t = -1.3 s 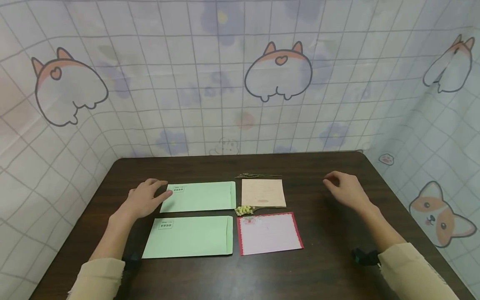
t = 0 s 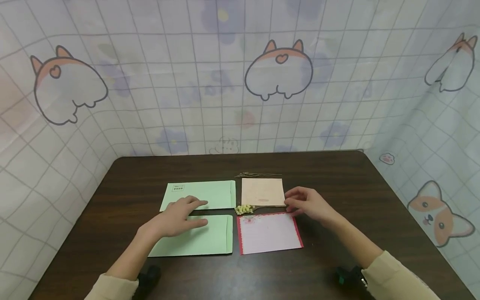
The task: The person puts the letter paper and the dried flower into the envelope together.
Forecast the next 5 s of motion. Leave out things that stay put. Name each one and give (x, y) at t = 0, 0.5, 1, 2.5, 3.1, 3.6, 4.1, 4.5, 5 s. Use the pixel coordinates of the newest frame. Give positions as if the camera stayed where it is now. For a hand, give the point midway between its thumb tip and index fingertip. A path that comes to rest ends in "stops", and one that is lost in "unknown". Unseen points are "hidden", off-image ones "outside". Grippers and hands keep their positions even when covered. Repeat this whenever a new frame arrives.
left hand: (208, 209) (216, 220) (218, 227) (222, 230) (222, 229) (214, 231) stops
right hand: (283, 198) (267, 206) (253, 214) (231, 223) (228, 224) (228, 224) (239, 222) (253, 218) (274, 214)

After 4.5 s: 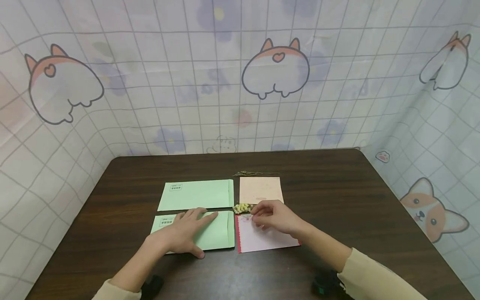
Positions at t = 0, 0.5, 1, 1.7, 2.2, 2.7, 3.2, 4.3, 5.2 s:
red-bordered letter paper: (267, 231) (267, 231) (267, 231) (267, 230) (268, 230) (270, 228) (267, 224) (260, 229) (251, 229)
right hand: (251, 216) (272, 212) (283, 212) (288, 213) (288, 209) (289, 207) (288, 206) (280, 209) (273, 208)

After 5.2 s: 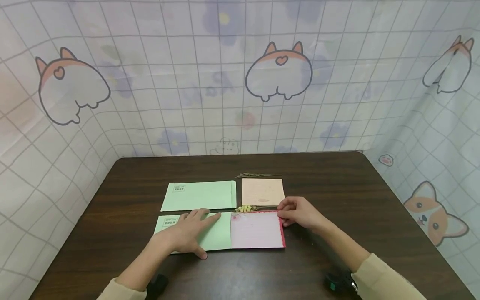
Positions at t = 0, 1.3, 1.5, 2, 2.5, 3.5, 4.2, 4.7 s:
red-bordered letter paper: (253, 230) (243, 230) (240, 231) (236, 231) stops
right hand: (275, 210) (267, 212) (265, 212) (260, 213) (259, 213) (251, 213) (244, 214) (240, 214)

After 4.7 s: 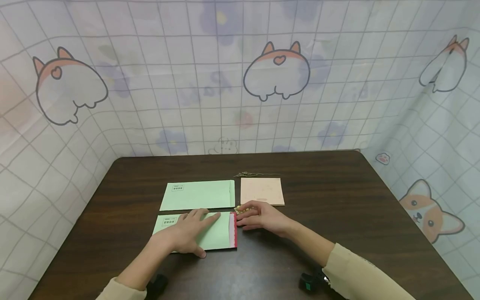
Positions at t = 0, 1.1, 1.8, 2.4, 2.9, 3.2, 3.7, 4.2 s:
right hand: (239, 213) (235, 215) (256, 212) (273, 203) (281, 201) (284, 204) (280, 207) (275, 208)

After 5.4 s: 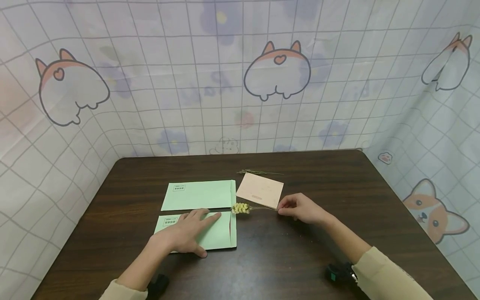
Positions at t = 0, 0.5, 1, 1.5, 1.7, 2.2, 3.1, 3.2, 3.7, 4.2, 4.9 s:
yellow dried flower: (246, 208) (246, 216) (245, 221) (240, 224) stops
right hand: (276, 209) (276, 214) (274, 217) (268, 218) (265, 219) (259, 220) (256, 216) (256, 216) (255, 217) (252, 217) (246, 222)

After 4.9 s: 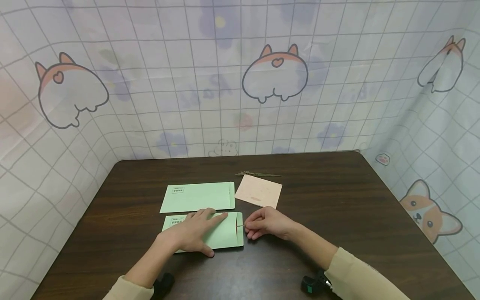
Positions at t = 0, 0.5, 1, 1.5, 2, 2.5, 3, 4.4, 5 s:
left hand: (222, 230) (223, 230) (224, 231) (223, 231) (221, 220) (217, 200) (216, 195) stops
right hand: (244, 224) (240, 226) (238, 227) (239, 229) (243, 221) (241, 207) (235, 194) (229, 191) (238, 191)

